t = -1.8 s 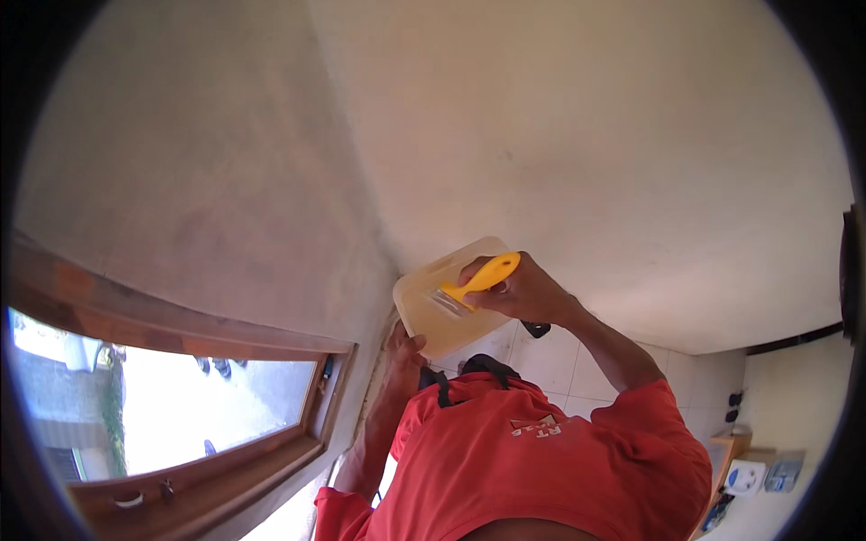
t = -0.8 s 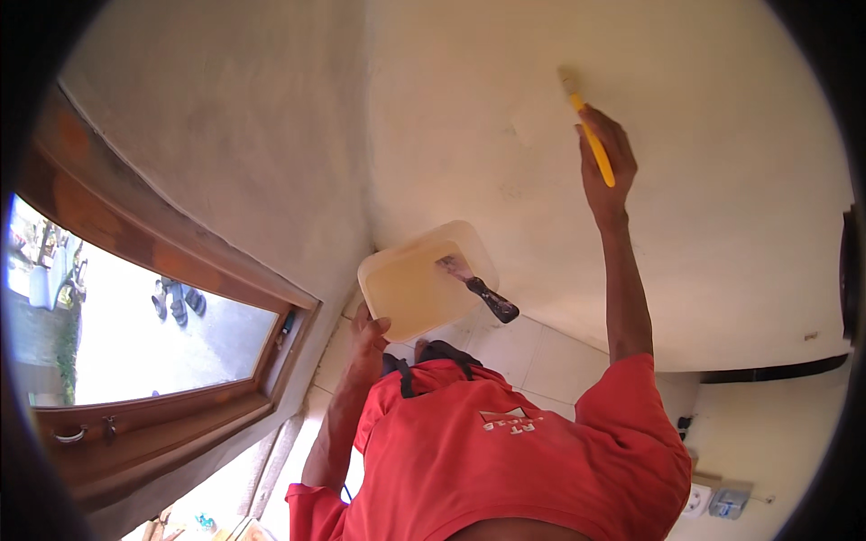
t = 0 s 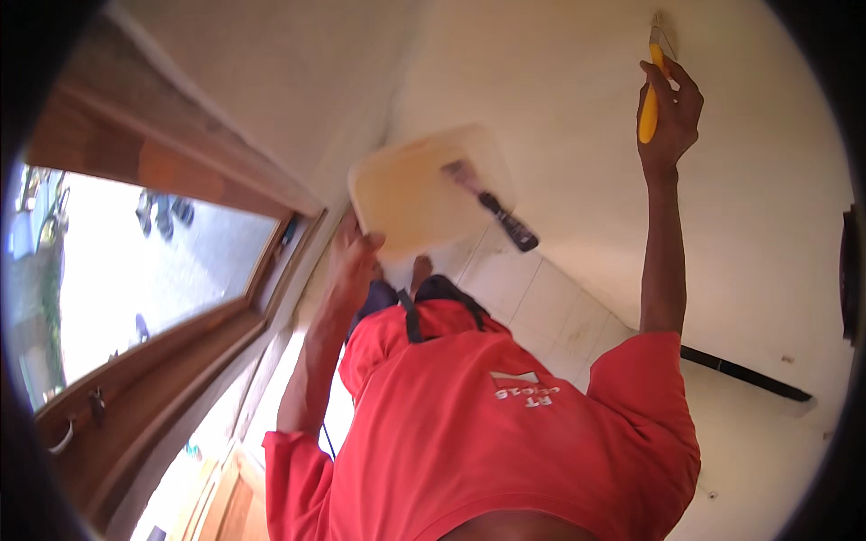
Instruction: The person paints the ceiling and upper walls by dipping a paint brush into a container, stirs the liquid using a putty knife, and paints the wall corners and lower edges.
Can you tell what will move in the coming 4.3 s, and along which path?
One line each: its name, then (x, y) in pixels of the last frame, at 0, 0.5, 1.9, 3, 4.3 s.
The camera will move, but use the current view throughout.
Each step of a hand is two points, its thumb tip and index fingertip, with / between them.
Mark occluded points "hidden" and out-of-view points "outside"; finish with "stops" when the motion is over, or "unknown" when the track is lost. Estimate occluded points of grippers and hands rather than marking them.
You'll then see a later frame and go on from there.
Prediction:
yellow-handled paint brush: (655, 70) (656, 102) (693, 46) (565, 88) (557, 171)
translucent plastic container: (426, 189) (431, 176) (430, 189) (441, 183) (449, 179)
black-handled putty knife: (491, 204) (494, 189) (484, 204) (495, 199) (521, 203)
left hand: (377, 235)/(379, 199) (378, 221)/(379, 187) (376, 232)/(382, 199) (389, 228)/(394, 191) (392, 221)/(400, 180)
right hand: (642, 85)/(640, 64) (645, 105)/(644, 90) (689, 60)/(684, 40) (571, 100)/(564, 90) (582, 172)/(570, 156)

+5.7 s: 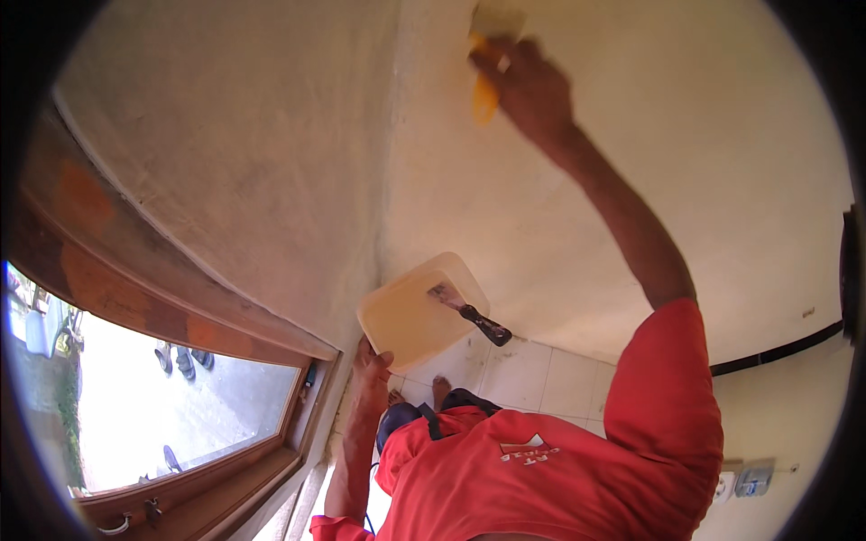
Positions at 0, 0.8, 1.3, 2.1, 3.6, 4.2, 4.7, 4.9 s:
yellow-handled paint brush: (489, 57) (448, 79) (477, 56) (533, 18) (444, 42) (446, 45) (425, 180) (440, 126)
right hand: (501, 80)/(480, 62) (460, 96)/(442, 86) outside (534, 36)/(519, 20) (443, 56)/(432, 45) (449, 55)/(439, 47) (433, 185)/(424, 181) (450, 137)/(438, 130)

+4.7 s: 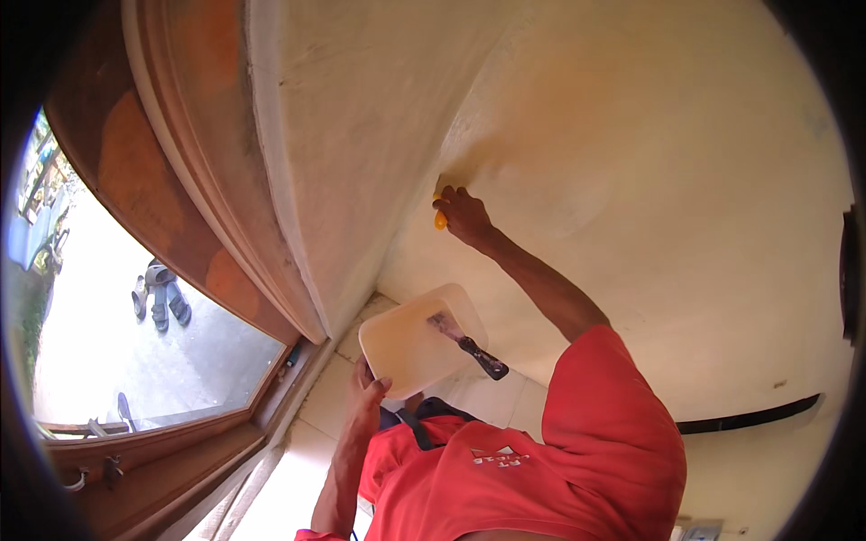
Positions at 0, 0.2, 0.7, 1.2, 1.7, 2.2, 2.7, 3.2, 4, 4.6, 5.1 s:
yellow-handled paint brush: (441, 200) (470, 153) (431, 197) (437, 181) (416, 229) (498, 166) (486, 179) (440, 217) (459, 228) (467, 212) (585, 106)
black-handled putty knife: (468, 345) (462, 347) (466, 348) (463, 349) (464, 352) (464, 350) (463, 351) (463, 351) (455, 352) (453, 353) (457, 344)
right hand: (448, 207)/(441, 201) (478, 167)/(468, 157) (432, 209)/(429, 202) (442, 189)/(433, 183) (418, 237)/(412, 233) (493, 183)/(485, 173) (484, 187)/(478, 182) (443, 228)/(436, 222) (462, 234)/(455, 227) (465, 225)/(464, 218) (585, 108)/(579, 95)

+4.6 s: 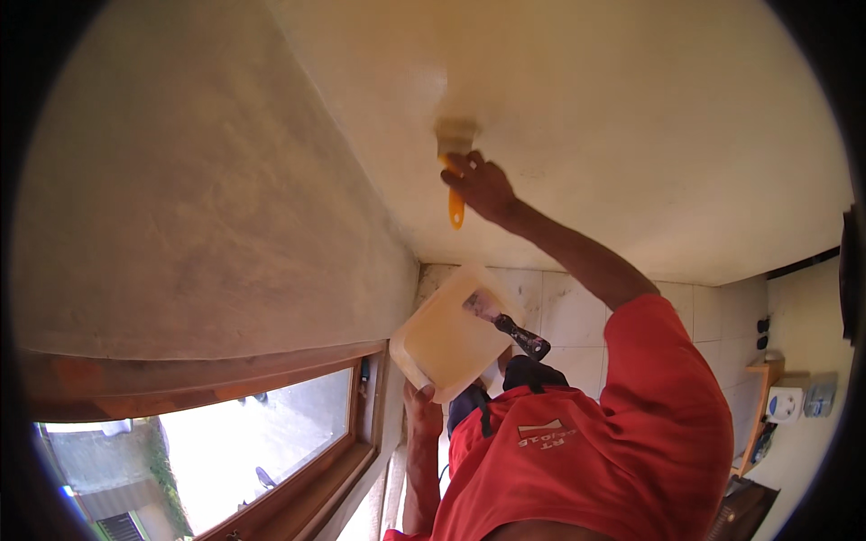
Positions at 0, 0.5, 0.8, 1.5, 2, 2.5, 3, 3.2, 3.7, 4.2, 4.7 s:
yellow-handled paint brush: (453, 169) outside (463, 62) (426, 67) (432, 108) (436, 139) (452, 153) (440, 174) (484, 133) (514, 124) (458, 157)
right hand: (459, 184)/(454, 178) outside (474, 75)/(453, 67) (428, 72)/(421, 62) unknown

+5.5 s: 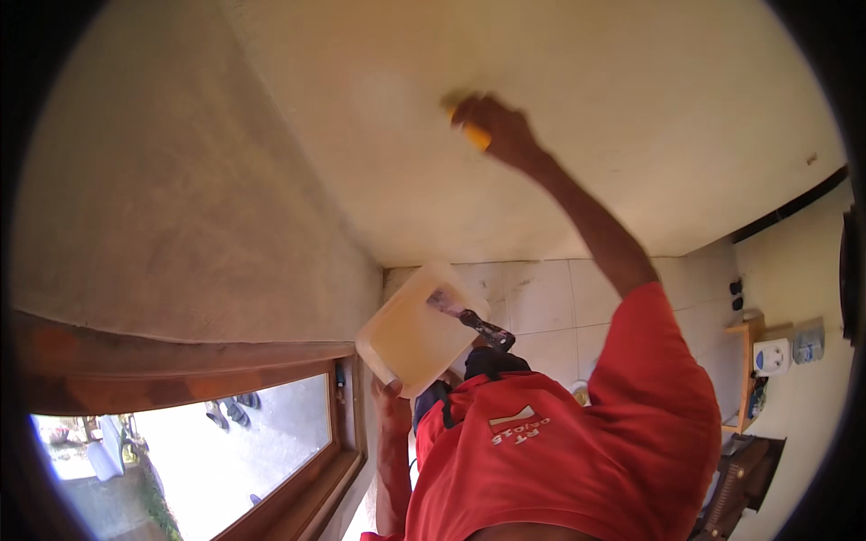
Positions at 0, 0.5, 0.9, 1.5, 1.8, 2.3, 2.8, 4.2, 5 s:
yellow-handled paint brush: (463, 122) (496, 199) (458, 252) (448, 268) (444, 271) (439, 271) (450, 263) (433, 273) (449, 272)
translucent plastic container: (421, 329) (428, 329) (440, 332) (450, 336) (454, 337) (457, 337) (454, 322) (452, 341) (430, 363)
black-handled putty knife: (470, 318) (472, 323) (468, 318) (474, 322) (476, 324) (477, 324) (470, 324) (460, 330) (436, 346)
left hand: (396, 383)/(392, 350) (406, 377)/(404, 345) (424, 378)/(424, 351) (426, 369)/(434, 352) (428, 365)/(437, 352) (430, 364)/(442, 348) (427, 342)/(439, 334) (437, 376)/(443, 358) (419, 397)/(423, 377)
right hand: (476, 130)/(461, 127) (508, 198)/(504, 189) (465, 251)/(461, 244) (453, 271)/(449, 261) (450, 273)/(446, 263) (444, 274)/(438, 265) (453, 263)/(449, 254) (437, 269)/(430, 263) (451, 269)/(445, 263)

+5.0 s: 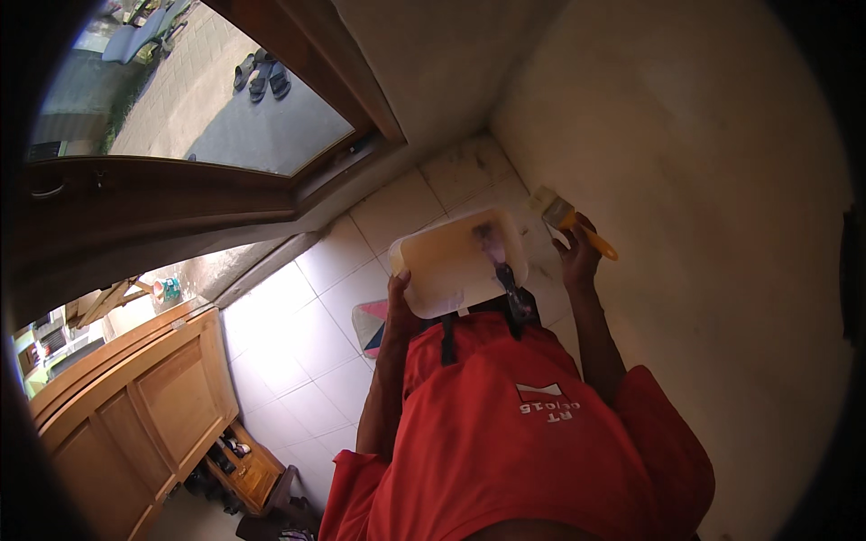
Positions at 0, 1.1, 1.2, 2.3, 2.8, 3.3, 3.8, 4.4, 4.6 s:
yellow-handled paint brush: (571, 222) (540, 218) (543, 216) (521, 163) (511, 165) (503, 161) (489, 151) stops
translucent plastic container: (457, 262) (469, 219) (476, 215) (471, 199) stops
black-handled putty knife: (503, 272) (506, 207) (512, 203) (486, 194) (479, 185) (485, 195) (480, 196) (470, 193) (463, 194)
left hand: (402, 272)/(428, 259) (436, 221)/(449, 221) (443, 213)/(456, 214) (448, 201)/(449, 200) (435, 177)/(435, 181) (503, 213)/(487, 203) (483, 209)/(478, 197) (455, 196)/(459, 192) (443, 196)/(447, 192)
right hand: (578, 224)/(579, 212) (544, 225)/(547, 217) (540, 216)/(542, 209) (518, 164)/(518, 158) (510, 167)/(511, 160) (502, 162)/(500, 153) (486, 157)/(487, 150) stops

